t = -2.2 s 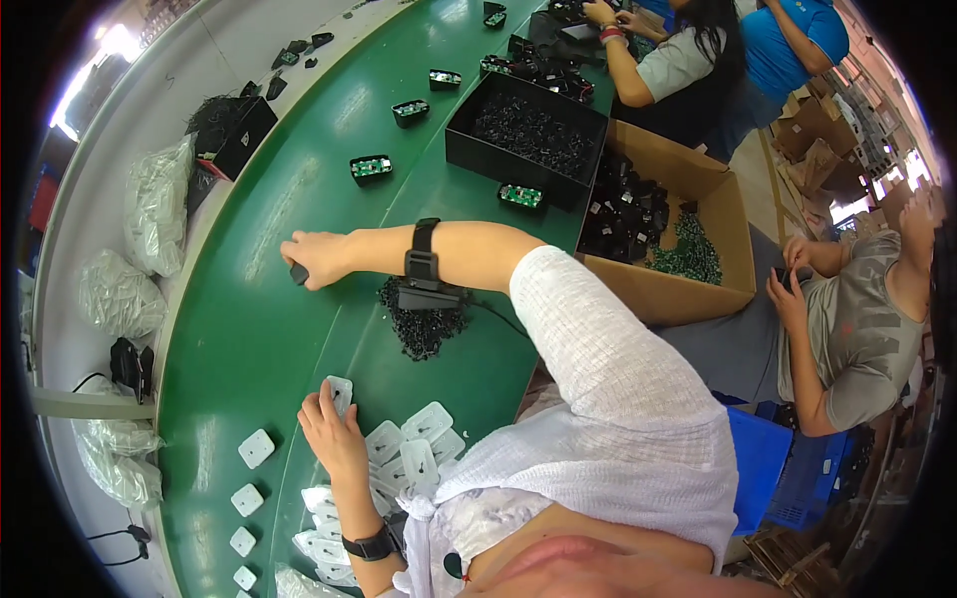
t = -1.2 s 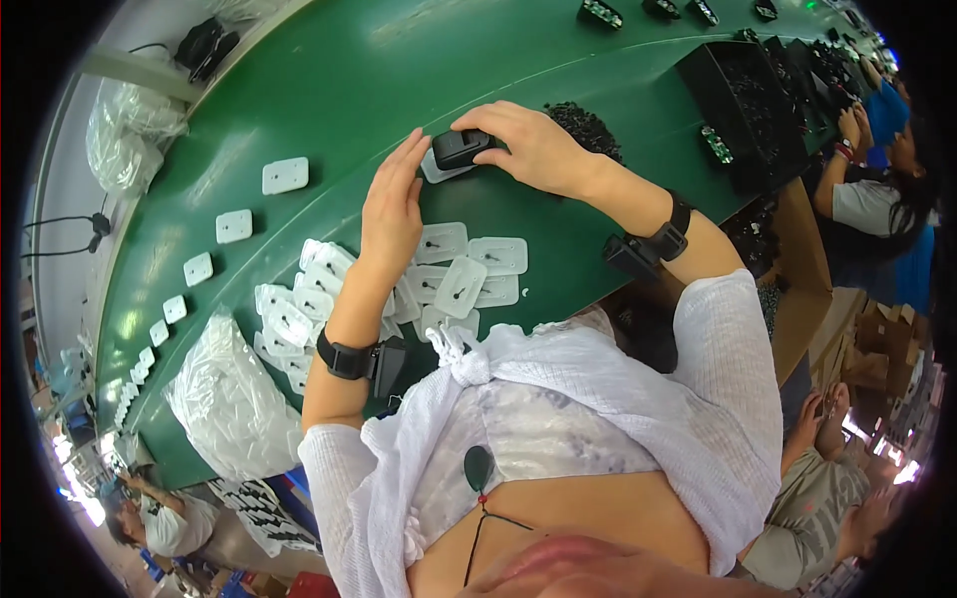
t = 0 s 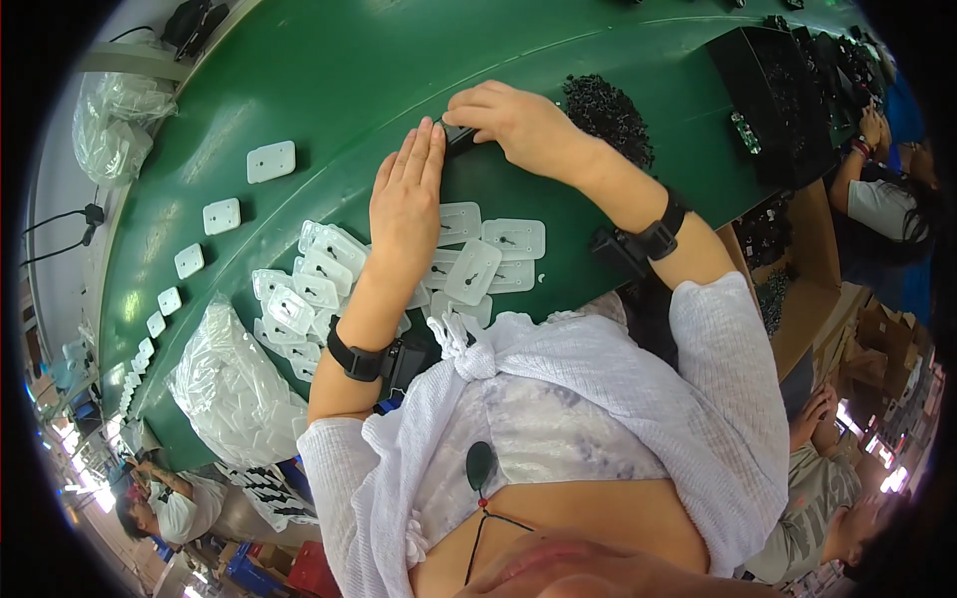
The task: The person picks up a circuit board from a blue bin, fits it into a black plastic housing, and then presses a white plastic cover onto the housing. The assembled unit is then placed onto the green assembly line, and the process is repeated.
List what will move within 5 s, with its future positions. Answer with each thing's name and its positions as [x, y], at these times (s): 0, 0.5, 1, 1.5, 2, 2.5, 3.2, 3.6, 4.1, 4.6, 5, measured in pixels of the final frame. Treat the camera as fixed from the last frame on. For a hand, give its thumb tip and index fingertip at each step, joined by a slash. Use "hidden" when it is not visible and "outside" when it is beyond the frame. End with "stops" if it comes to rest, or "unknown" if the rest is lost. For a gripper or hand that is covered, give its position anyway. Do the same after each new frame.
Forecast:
black plastic housing: [458, 138] [457, 126] [424, 101] [416, 104] [408, 108] hidden hidden hidden hidden hidden hidden
white plastic cover: hidden hidden [441, 115] [456, 140] [429, 134] [326, 98] [304, 116] stops
black plastic housing: [743, 133] [743, 133] [743, 133] [743, 133] [743, 133] [743, 133] [735, 120] [746, 125] [502, 133] [489, 116] [459, 154]
white plastic cover: [456, 223] [456, 223] [456, 223] [456, 223] [456, 223] [456, 223] [456, 223] [457, 219] [439, 167] [459, 163] [378, 81]
left hand: [422, 177]/[435, 126] [455, 166]/[437, 118] [424, 125]/[419, 122] [442, 151]/[445, 152] [428, 142]/[408, 96] [335, 93]/[301, 109] [424, 221]/[431, 173] [432, 225]/[442, 186] [407, 169]/[442, 128] [435, 178]/[444, 137] [413, 186]/[423, 130]
right hand: [485, 130]/[451, 117] [478, 118]/[447, 107] [457, 110]/[440, 81] [461, 132]/[455, 105] [458, 134]/[456, 90] [595, 72]/[591, 55] [726, 132]/[741, 117] [730, 120]/[744, 103] [504, 96]/[497, 94] [501, 124]/[493, 88] [480, 153]/[461, 120]

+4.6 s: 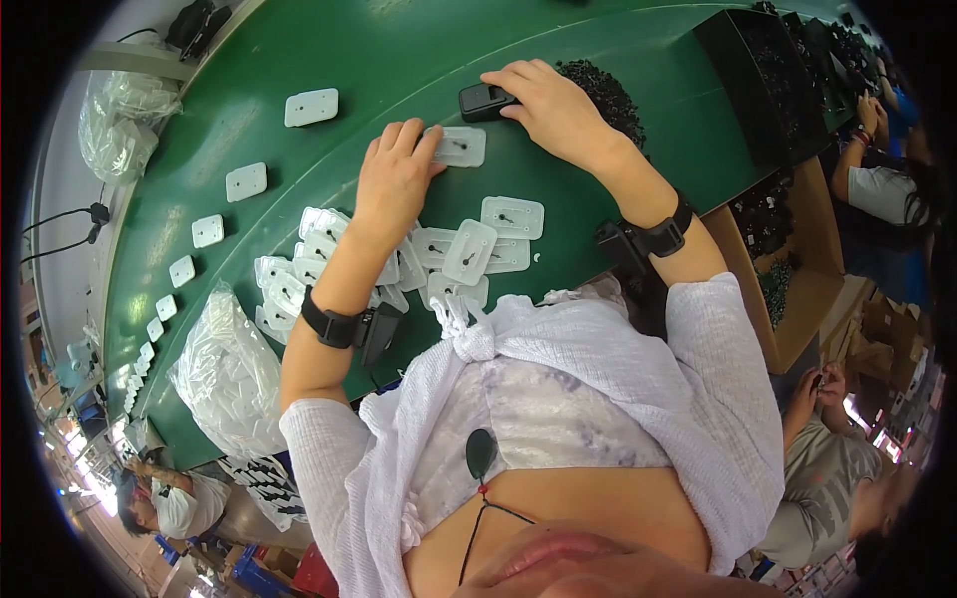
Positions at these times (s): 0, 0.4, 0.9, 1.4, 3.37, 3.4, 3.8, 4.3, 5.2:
black plastic housing: [486, 102] [456, 138] [453, 141] [458, 137] [365, 102] stops
white plastic cover: [458, 147] [361, 83] stops
black plastic housing: hidden hidden hidden hidden outside [521, 1] outside [501, 95] [455, 144]
white plastic cover: [470, 251] [470, 251] [470, 251] [470, 251] hidden hidden [435, 160] [436, 161] hidden
left hand: [435, 166]/[443, 125] [414, 171]/[423, 115] [403, 189]/[441, 135] [442, 178]/[449, 128] [479, 257]/[489, 201] [475, 256]/[486, 200] [452, 159]/[429, 126] [400, 156]/[428, 122] [407, 178]/[431, 129]
right hand: [498, 112]/[489, 77] [478, 138]/[459, 107] [476, 150]/[453, 120] [475, 140]/[460, 109] [520, 8]/outside [517, 12]/outside outside [509, 102]/[500, 64] [476, 152]/[453, 123]

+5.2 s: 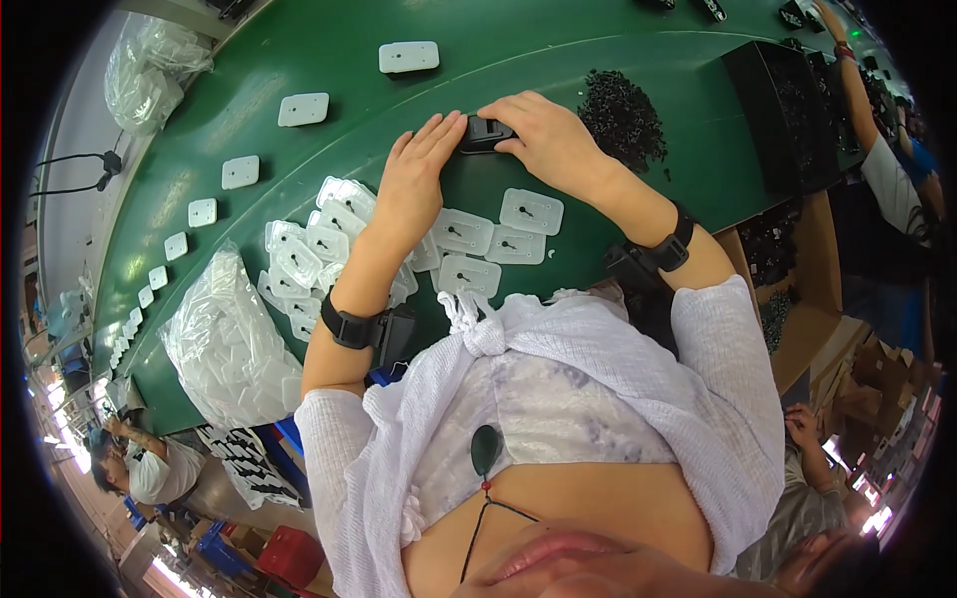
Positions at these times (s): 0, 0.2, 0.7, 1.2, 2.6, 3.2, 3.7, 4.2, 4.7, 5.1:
black plastic housing: [484, 133] [483, 133] [488, 109] [520, 90] [439, 84] [400, 125] stops
white plastic cover: hidden hidden hidden [491, 105] [437, 65] [405, 106] stops
bunch of black housings with circuit boards: hidden hidden hidden hidden [364, 380] [364, 380] [381, 357] [386, 366] [391, 370] [394, 377]
left hand: [431, 161]/[461, 116] [434, 164]/[464, 121] [472, 135]/[457, 111] [495, 128]/[489, 131] [327, 393]/[324, 396] [342, 337]/[324, 341] [414, 360]/[373, 361] [406, 375]/[361, 394] [407, 379]/[366, 402] [403, 379]/[369, 393]
right hand: [503, 145]/[485, 113] [507, 146]/[485, 115] [495, 104]/[489, 86] [492, 104]/[478, 64] [466, 78]/[442, 73] [401, 392]/[387, 397] [353, 333]/[339, 314] [359, 360]/[362, 328] [380, 360]/[373, 329] [375, 371]/[373, 339]

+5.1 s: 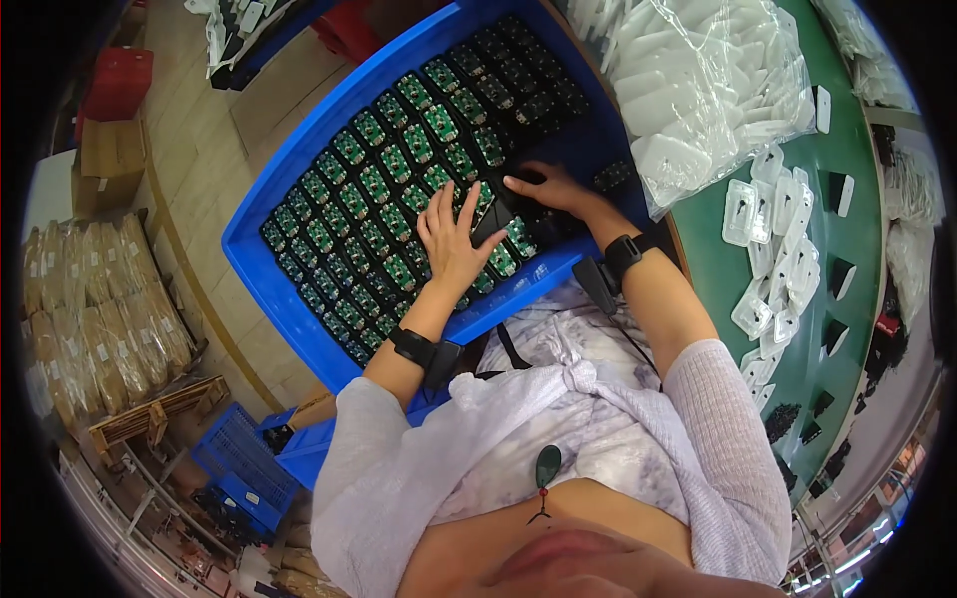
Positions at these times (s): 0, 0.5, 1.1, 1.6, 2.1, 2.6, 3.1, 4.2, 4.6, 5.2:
bunch of black housings with circuit boards: [505, 218] [532, 226] [528, 240] [523, 243] [527, 234] [532, 198] [599, 194] [775, 470] [782, 454] [784, 458]
left hand: [503, 231]/[477, 183] [544, 270]/[542, 208] [531, 278]/[512, 206] [527, 260]/[511, 198] [533, 262]/[508, 191] [527, 231]/[512, 145] [614, 268]/[630, 90] [765, 455]/[790, 462] [776, 428]/[797, 438] [773, 432]/[799, 443]
right hand: [501, 183]/[521, 164] [509, 190]/[525, 180] [498, 196]/[514, 184] [501, 206]/[508, 196] [497, 210]/[495, 192] [495, 169]/[482, 166] [545, 115]/[526, 95] [788, 446]/[794, 433] [803, 448]/[801, 435] [797, 455]/[797, 441]

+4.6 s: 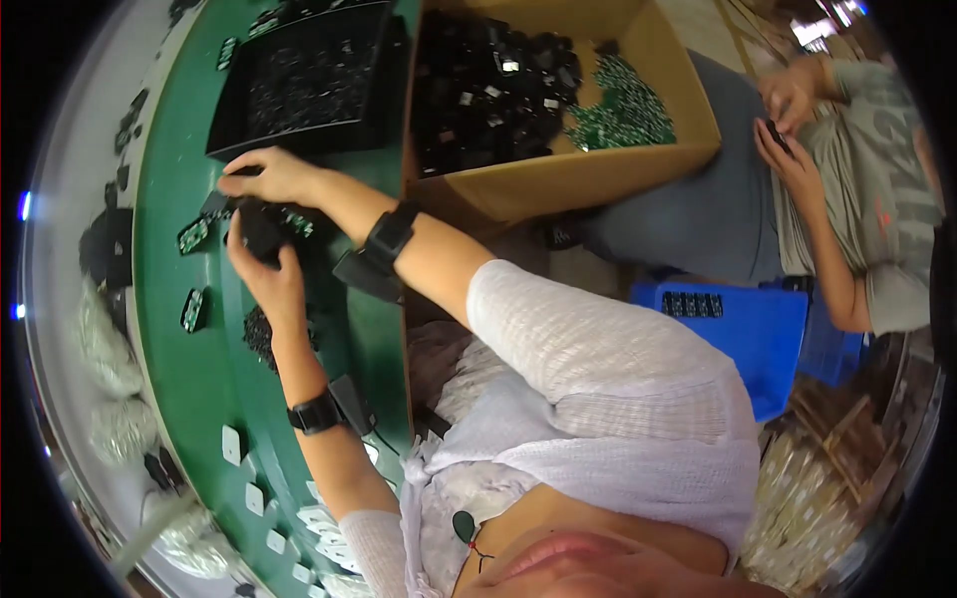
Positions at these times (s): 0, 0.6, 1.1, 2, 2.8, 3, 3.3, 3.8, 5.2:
black plastic housing: [194, 309] [194, 309] [194, 309] [194, 309] [224, 327] [231, 331] [241, 337] [245, 357] [254, 402]
white plastic cover: [345, 421] [345, 421] [345, 421] [345, 421] [297, 401] [293, 409] [292, 408] [277, 401] [249, 438]
left hand: [280, 241]/[236, 212] [286, 232]/[231, 209] [288, 253]/[227, 230] [320, 446]/[295, 439] [329, 407]/[283, 402] [316, 415]/[279, 401] [315, 418]/[301, 386] [298, 397]/[264, 392] [269, 407]/[282, 396]
right hand: [219, 188]/[226, 174] [232, 186]/[233, 178] [326, 237]/[304, 181] [229, 331]/[209, 325] [206, 312]/[183, 297] [210, 313]/[188, 301] [238, 340]/[222, 323] [256, 357]/[230, 353] [254, 407]/[237, 388]

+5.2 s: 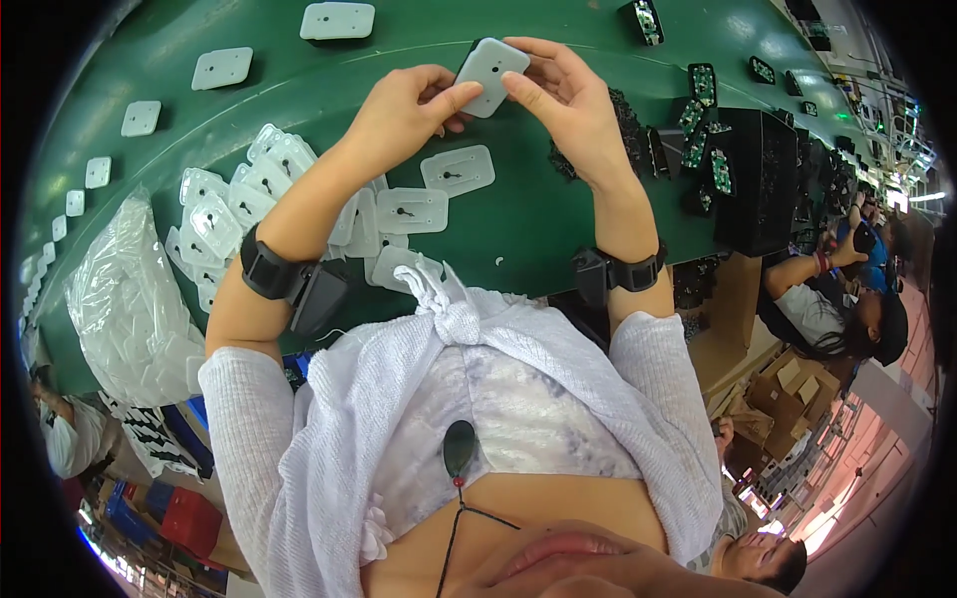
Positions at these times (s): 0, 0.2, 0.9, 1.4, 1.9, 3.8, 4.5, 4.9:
white plastic cover: [490, 78] [494, 78] [473, 8] [430, 7] stops
black plastic housing: [643, 22] [643, 22] [643, 22] [643, 22] [636, 29] [476, 113] [472, 71] hidden
white plastic cover: [458, 170] [458, 170] [458, 170] [474, 173] [458, 127] hidden [491, 92] [504, 65]
left hand: [478, 87]/[461, 94] [483, 93]/[467, 100] [338, 54]/[347, 43] [465, 193]/[469, 146] [457, 148]/[467, 100] [403, 126]/[466, 94] [466, 99]/[454, 93] [483, 82]/[481, 79]
right hand: [507, 78]/[507, 43] [499, 74]/[504, 44] outside outside [605, 0]/outside [486, 132]/[478, 101] [501, 95]/[501, 55] [509, 62]/[516, 33]

